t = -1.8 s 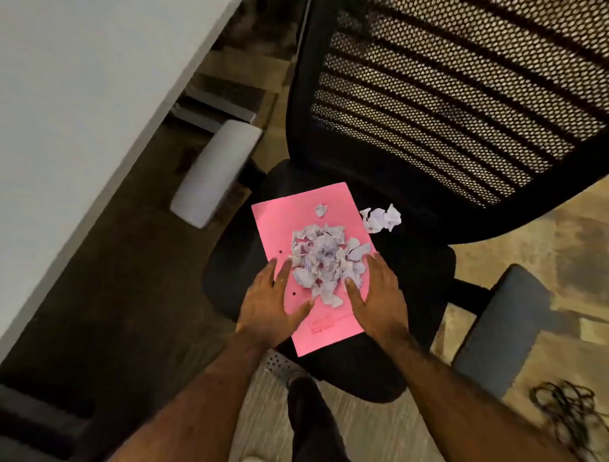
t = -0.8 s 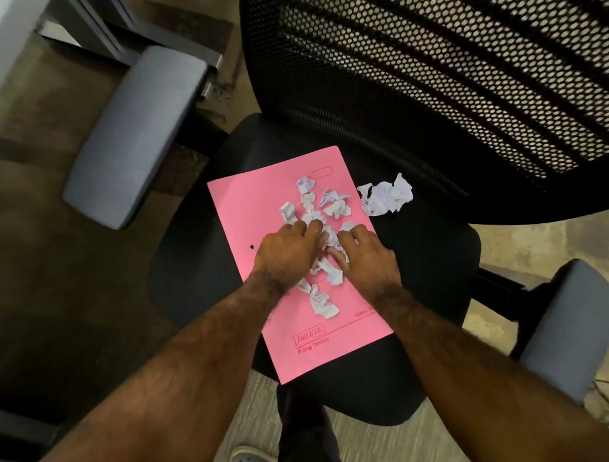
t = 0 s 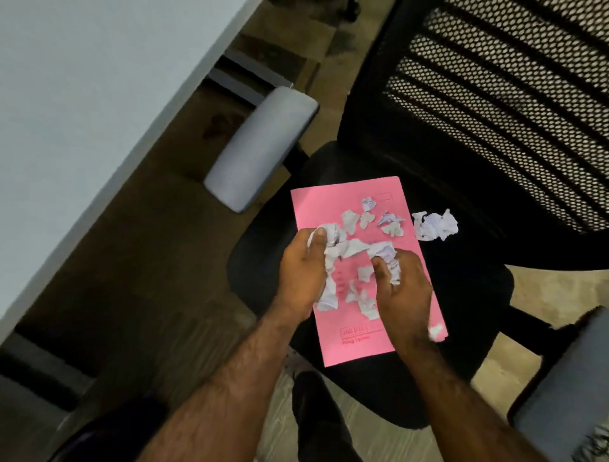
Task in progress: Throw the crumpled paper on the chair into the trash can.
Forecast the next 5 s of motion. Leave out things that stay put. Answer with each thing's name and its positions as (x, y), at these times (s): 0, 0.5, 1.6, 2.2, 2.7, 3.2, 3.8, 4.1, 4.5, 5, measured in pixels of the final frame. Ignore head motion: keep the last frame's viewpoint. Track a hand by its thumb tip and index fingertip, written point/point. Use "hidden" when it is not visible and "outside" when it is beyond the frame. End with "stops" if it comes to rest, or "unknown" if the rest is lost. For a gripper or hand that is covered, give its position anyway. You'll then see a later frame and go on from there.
bunch of crumpled paper scraps: (331, 255) (170, 378) (127, 441) (127, 441) (127, 441) hidden hidden hidden hidden hidden
wad of crumpled white paper: (384, 259) (152, 388) hidden hidden hidden hidden hidden hidden hidden hidden
small crumpled paper scraps: (364, 297) (364, 297) (364, 297) (364, 297) (364, 297) (364, 297) (373, 284) (357, 250) (356, 239) (353, 243)
small crumpled paper scraps: (389, 224) (389, 224) (389, 224) (389, 224) (389, 224) (389, 224) (389, 224) (389, 224) (374, 206) (379, 228)
left hand: (323, 230)/(334, 235) (68, 431)/(98, 421) outside outside outside/(166, 422) (347, 364)/(330, 312) (376, 287)/(367, 275) (357, 254)/(348, 237) (359, 231)/(350, 212) (355, 223)/(340, 234)
right hand: (376, 260)/(383, 255) (137, 401)/(154, 379) outside outside outside/(233, 396) (394, 341)/(439, 322) (398, 283)/(418, 263) (371, 242)/(396, 219) (362, 216)/(365, 194) (372, 215)/(378, 227)

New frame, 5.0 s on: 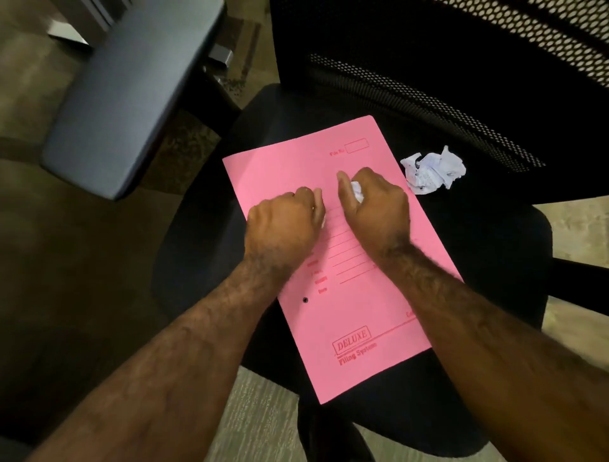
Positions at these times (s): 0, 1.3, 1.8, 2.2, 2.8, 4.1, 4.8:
small crumpled paper scraps: (357, 191) outside hidden hidden hidden hidden hidden
crumpled white paper: (433, 171) (433, 171) (433, 171) (433, 171) (433, 171) (447, 163) (144, 372)
left hand: (319, 187)/(303, 209) outside outside outside outside/(127, 457) (407, 165)/(410, 157) (90, 390)/(115, 384)
right hand: (341, 172)/(355, 189) outside outside outside outside/(205, 386) (446, 160)/(452, 162) (124, 354)/(133, 347)

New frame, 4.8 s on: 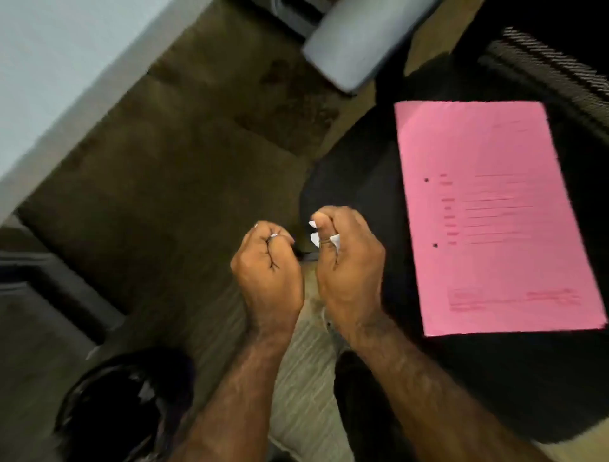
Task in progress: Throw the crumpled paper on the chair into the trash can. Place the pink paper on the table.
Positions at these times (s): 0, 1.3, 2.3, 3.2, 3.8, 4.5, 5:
pink paper folder: (495, 217) (495, 217) (495, 217) (490, 253) (433, 105) hidden outside
left hand: (274, 239)/(290, 243) outside (385, 356)/(340, 277) (446, 261)/(445, 223) unknown
right hand: (322, 214)/(315, 218) outside/(70, 451) (415, 294)/(421, 255) (565, 293)/(594, 301) outside unknown

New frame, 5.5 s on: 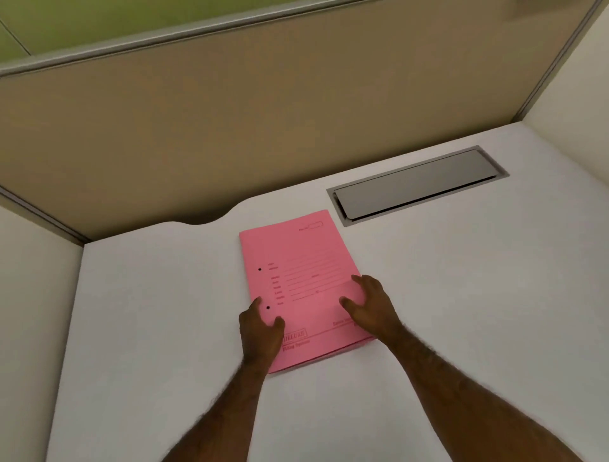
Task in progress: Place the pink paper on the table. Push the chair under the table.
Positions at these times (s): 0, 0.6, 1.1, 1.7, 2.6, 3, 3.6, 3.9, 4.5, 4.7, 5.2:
pink paper folder: (304, 288) (297, 259) stops
left hand: (280, 318)/(258, 300) (288, 293)/(258, 276) (293, 331)/(272, 308) outside outside unknown
right hand: (340, 297)/(356, 275) (327, 282)/(343, 258) (333, 332)/(349, 297) outside outside unknown

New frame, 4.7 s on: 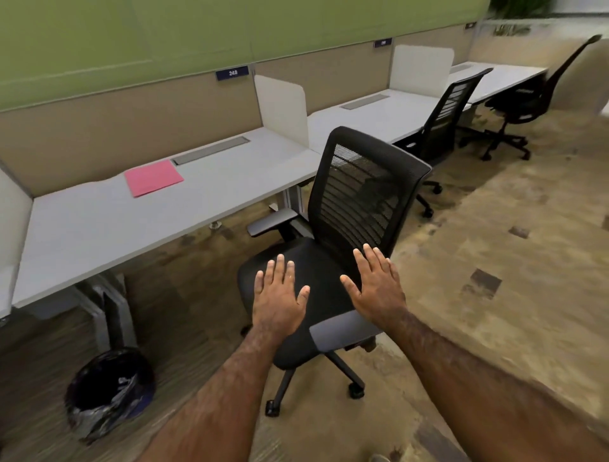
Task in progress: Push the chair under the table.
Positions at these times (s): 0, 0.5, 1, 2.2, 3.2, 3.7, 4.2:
black mesh office chair: (338, 252) (356, 232) (364, 227) (329, 301) (311, 276) (272, 246) (220, 221)
left hand: (305, 285)/(288, 259) (400, 207)/(385, 183) (418, 208)/(394, 203) (238, 288)/(257, 288) (189, 238)/(206, 274) (157, 227)/(139, 228) (129, 199)/(112, 202)
right hand: (344, 275)/(358, 250) (413, 173)/(423, 157) (426, 186)/(423, 168) (413, 199)/(413, 213) (369, 173)/(350, 188) (330, 153)/(327, 152) (261, 148)/(268, 150)

